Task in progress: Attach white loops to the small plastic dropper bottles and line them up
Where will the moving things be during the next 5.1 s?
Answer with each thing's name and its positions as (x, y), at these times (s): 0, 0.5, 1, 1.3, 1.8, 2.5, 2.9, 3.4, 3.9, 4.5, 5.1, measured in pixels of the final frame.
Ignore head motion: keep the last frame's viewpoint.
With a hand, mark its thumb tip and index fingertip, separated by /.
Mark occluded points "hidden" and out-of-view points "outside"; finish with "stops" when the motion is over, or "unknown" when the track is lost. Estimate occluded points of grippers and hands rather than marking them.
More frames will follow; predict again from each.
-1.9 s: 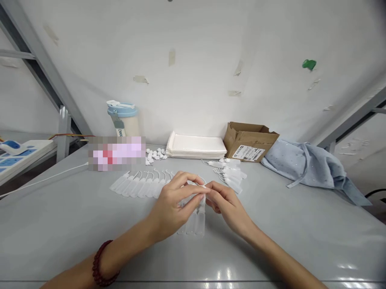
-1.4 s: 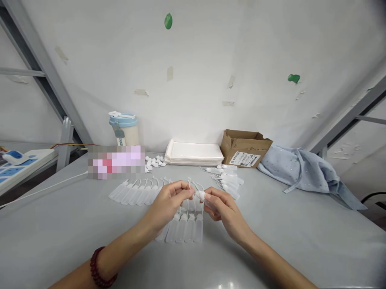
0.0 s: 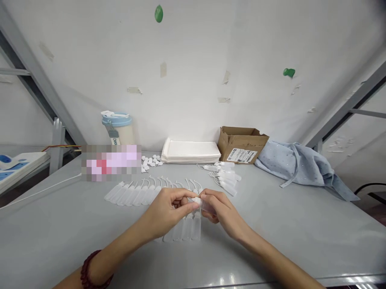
small translucent dropper bottle with white loop: (204, 205) (203, 206) (204, 206) (203, 206) (202, 208) (199, 197) (198, 193) (199, 196) (200, 193) (199, 198) (224, 167)
left hand: (200, 203)/(200, 205) (200, 199)/(197, 205) (197, 204)/(201, 201) (197, 201)/(197, 205) (198, 200)/(194, 209) (193, 195)/(193, 200) (191, 187)/(187, 210) (193, 191)/(194, 210) (189, 189)/(193, 195) (193, 199)/(192, 209) (176, 175)/(176, 171)
right hand: (201, 196)/(209, 209) (198, 197)/(206, 210) (200, 193)/(210, 207) (199, 195)/(211, 208) (198, 191)/(205, 212) (200, 191)/(202, 206) (200, 198)/(194, 188) (202, 199)/(196, 195) (204, 188)/(205, 204) (198, 199)/(195, 202) (219, 170)/(216, 171)

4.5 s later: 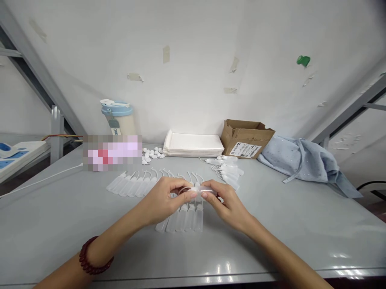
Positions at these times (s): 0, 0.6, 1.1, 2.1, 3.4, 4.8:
small translucent dropper bottle with white loop: (203, 190) (229, 160) (230, 161) (229, 161) hidden hidden
small translucent dropper bottle with white loop: (198, 219) (198, 219) (198, 219) (198, 219) (199, 215) (201, 191)
small white plastic cap: hidden hidden hidden (134, 161) (168, 157) (193, 181)
left hand: (197, 192)/(195, 201) (179, 167)/(178, 163) (146, 154)/(146, 155) (131, 164)/(133, 161) (171, 158)/(167, 158) (196, 179)/(198, 185)
right hand: (202, 191)/(198, 194) (223, 163)/(219, 164) (229, 161)/(224, 156) (207, 196)/(199, 202) (197, 231)/(203, 208) (204, 198)/(195, 179)

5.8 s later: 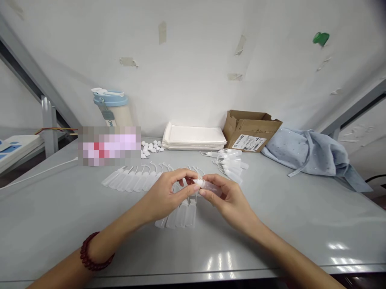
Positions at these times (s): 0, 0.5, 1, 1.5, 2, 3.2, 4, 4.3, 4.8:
small translucent dropper bottle with white loop: (209, 187) (209, 186) (206, 187) (205, 185) (206, 192) (208, 188) (206, 194) (209, 190) (227, 160)
small white plastic cap: (198, 183) (200, 182) (197, 184) (197, 184) (197, 187) (198, 186) (199, 193) (202, 189) (220, 157)
left hand: (199, 184)/(202, 184) (201, 183)/(203, 183) (198, 180)/(196, 193) (199, 187)/(206, 187) (197, 183)/(198, 189) (200, 189)/(199, 198) (199, 196)/(191, 212) (202, 191)/(195, 200) (139, 156)/(146, 153)
right hand: (201, 189)/(198, 184) (203, 187)/(200, 183) (200, 187)/(198, 187) (199, 182)/(202, 189) (195, 190)/(195, 192) (199, 194)/(202, 186) (203, 187)/(209, 198) (206, 178)/(213, 192) (226, 161)/(222, 159)

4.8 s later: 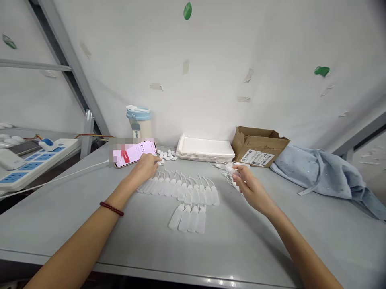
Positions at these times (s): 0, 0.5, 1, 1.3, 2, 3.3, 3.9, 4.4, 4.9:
small translucent dropper bottle with white loop: (236, 173) (241, 170) (243, 168) (242, 169) hidden hidden hidden hidden hidden
small translucent dropper bottle with white loop: (215, 195) (215, 195) (215, 195) (215, 195) (216, 197) (205, 197) (206, 194) (207, 194) (205, 200)
small white plastic cap: hidden (161, 163) (169, 163) (173, 166) (179, 168) (203, 181) (207, 183) (209, 182) (208, 188)
left hand: (157, 163)/(162, 161) (161, 164)/(161, 167) (171, 164)/(169, 165) (176, 166)/(173, 167) (181, 169)/(179, 171) (206, 181)/(205, 181) (205, 181)/(206, 182) (208, 183)/(212, 182) (208, 187)/(211, 188)
right hand: (236, 174)/(232, 171) (242, 173)/(239, 170) (243, 167)/(237, 163) (230, 182)/(223, 180) (215, 209)/(210, 185) (209, 207)/(203, 186) (213, 203)/(202, 195) (215, 203)/(202, 198) (214, 206)/(200, 200)

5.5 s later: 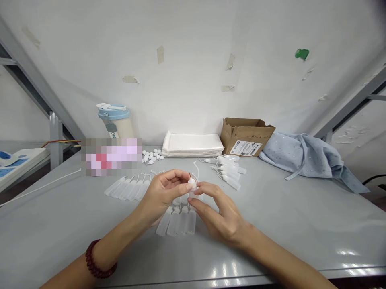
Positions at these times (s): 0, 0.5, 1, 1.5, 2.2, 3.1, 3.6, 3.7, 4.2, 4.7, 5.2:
small translucent dropper bottle with white loop: (192, 193) (193, 191) (193, 194) (195, 191) (197, 192) (196, 192) (200, 192) (200, 192) (200, 193) (202, 190) (200, 188)
small white plastic cap: (192, 183) (190, 180) (189, 183) (190, 182) (189, 184) (189, 187) (191, 187) stops
left hand: (193, 183)/(191, 181) (190, 181)/(191, 177) (193, 182)/(191, 182) (191, 183)/(192, 179) (189, 185)/(182, 170) (192, 183)/(188, 199) (192, 189)/(192, 195) (192, 190)/(193, 196) (191, 183)/(186, 205) (194, 192)/(187, 205) (191, 184)/(183, 202)
right hand: (199, 204)/(187, 200) (207, 199)/(189, 198) (205, 205)/(190, 205) (202, 201)/(193, 203) (210, 198)/(196, 202) (208, 197)/(197, 198) (205, 196)/(201, 188) (205, 196)/(200, 189) (206, 196)/(197, 191) (208, 186)/(201, 189) (206, 187)/(199, 185)

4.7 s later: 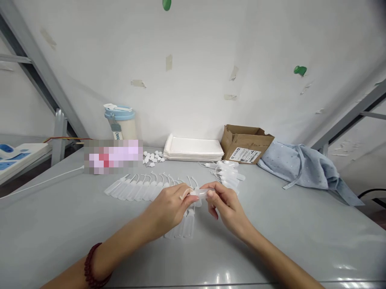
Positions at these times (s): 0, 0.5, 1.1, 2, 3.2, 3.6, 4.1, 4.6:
small translucent dropper bottle with white loop: (203, 193) (202, 192) (203, 193) (225, 179) (228, 184) stops
small translucent dropper bottle with white loop: (198, 201) (198, 201) (198, 201) (198, 201) (198, 201) (198, 201) (197, 198) (202, 192)
small white plastic cap: (195, 193) (193, 192) (194, 193) (219, 175) hidden hidden hidden hidden
small white plastic cap: hidden hidden hidden hidden (159, 162) (161, 160) (163, 169) (184, 181)
left hand: (195, 195)/(186, 208) (191, 187)/(183, 205) (192, 190)/(183, 207) (147, 167)/(154, 168) (159, 165)/(162, 163) (159, 161)/(159, 161) (167, 168)/(166, 169) (186, 180)/(186, 180)
right hand: (208, 190)/(201, 193) (206, 191)/(199, 189) (205, 190)/(199, 193) (225, 181)/(226, 180) (203, 197)/(194, 191) (202, 208)/(194, 189) (196, 209)/(192, 188) (202, 201)/(197, 182)

